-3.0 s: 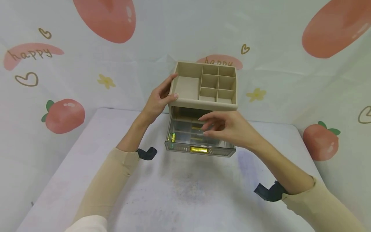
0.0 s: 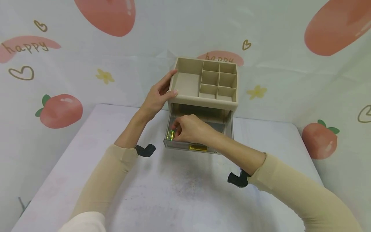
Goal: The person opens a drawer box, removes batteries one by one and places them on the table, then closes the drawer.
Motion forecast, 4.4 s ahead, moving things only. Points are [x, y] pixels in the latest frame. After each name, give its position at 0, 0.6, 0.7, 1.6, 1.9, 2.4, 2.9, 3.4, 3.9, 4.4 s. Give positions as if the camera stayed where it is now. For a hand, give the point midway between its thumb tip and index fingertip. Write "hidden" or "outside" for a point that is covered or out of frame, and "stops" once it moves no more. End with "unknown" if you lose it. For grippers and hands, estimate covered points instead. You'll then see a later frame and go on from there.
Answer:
green and gold battery: [173, 135] [174, 131] [174, 131] [174, 128] [177, 126] [185, 123] [199, 121] [213, 122] [227, 122] [240, 122]
right hand: [172, 136] [171, 133] [171, 134] [172, 131] [174, 128] [183, 125] [197, 124] [213, 125] [227, 124] [240, 123]

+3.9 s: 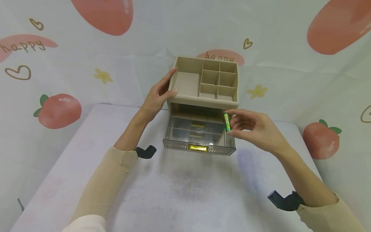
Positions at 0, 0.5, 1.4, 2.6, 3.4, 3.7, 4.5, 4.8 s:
green and gold battery: [227, 122] [239, 122] [248, 126] [243, 136] [241, 142] [241, 143] [238, 145] [238, 145]
right hand: [227, 125] [241, 124] [248, 128] [244, 137] [242, 143] [241, 144] stops

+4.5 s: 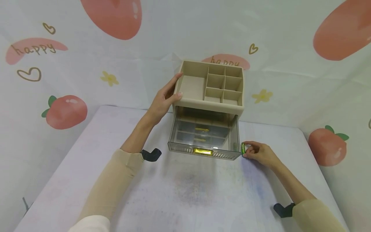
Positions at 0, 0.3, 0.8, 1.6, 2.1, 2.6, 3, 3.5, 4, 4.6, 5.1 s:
right hand: [243, 150] [244, 150] [247, 143] [253, 143] [257, 146] [251, 158] [246, 164] [233, 169] [218, 167] [208, 164] [202, 160]

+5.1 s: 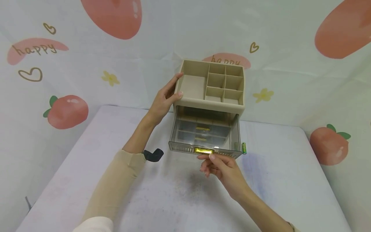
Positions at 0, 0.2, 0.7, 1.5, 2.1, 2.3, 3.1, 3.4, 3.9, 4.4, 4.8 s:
clear drawer with gold handle: [205, 137] [205, 137] [205, 136] [205, 128] [205, 124] [205, 123] [206, 118] [206, 117] stops
right hand: [202, 160] [202, 157] [201, 155] [202, 143] [201, 135] [201, 132] [202, 123] [202, 121] [202, 118] stops

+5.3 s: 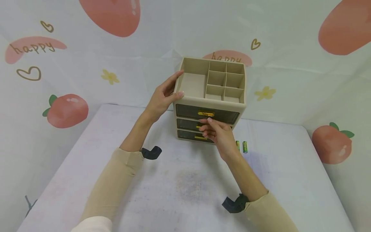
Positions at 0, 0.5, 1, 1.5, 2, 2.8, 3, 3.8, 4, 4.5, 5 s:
clear drawer with gold handle: [204, 127] [204, 127] [204, 127] [204, 127] [204, 127] [204, 127] [204, 128] [204, 131] [204, 133] [203, 135] [203, 137]
right hand: [202, 121] [200, 126] [199, 130] [199, 131] [200, 128] [200, 131] [200, 132] [200, 140] [199, 142] [198, 145] [198, 149]

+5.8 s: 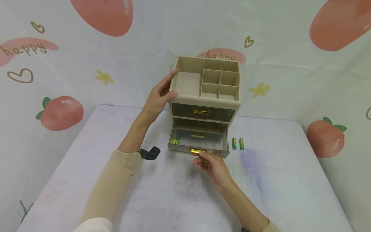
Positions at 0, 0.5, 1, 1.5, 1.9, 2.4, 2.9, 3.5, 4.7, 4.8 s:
right hand: [195, 157] [194, 160] [195, 162] [192, 166] [189, 170] [187, 173] [188, 168] [188, 156] [182, 141] [182, 142]

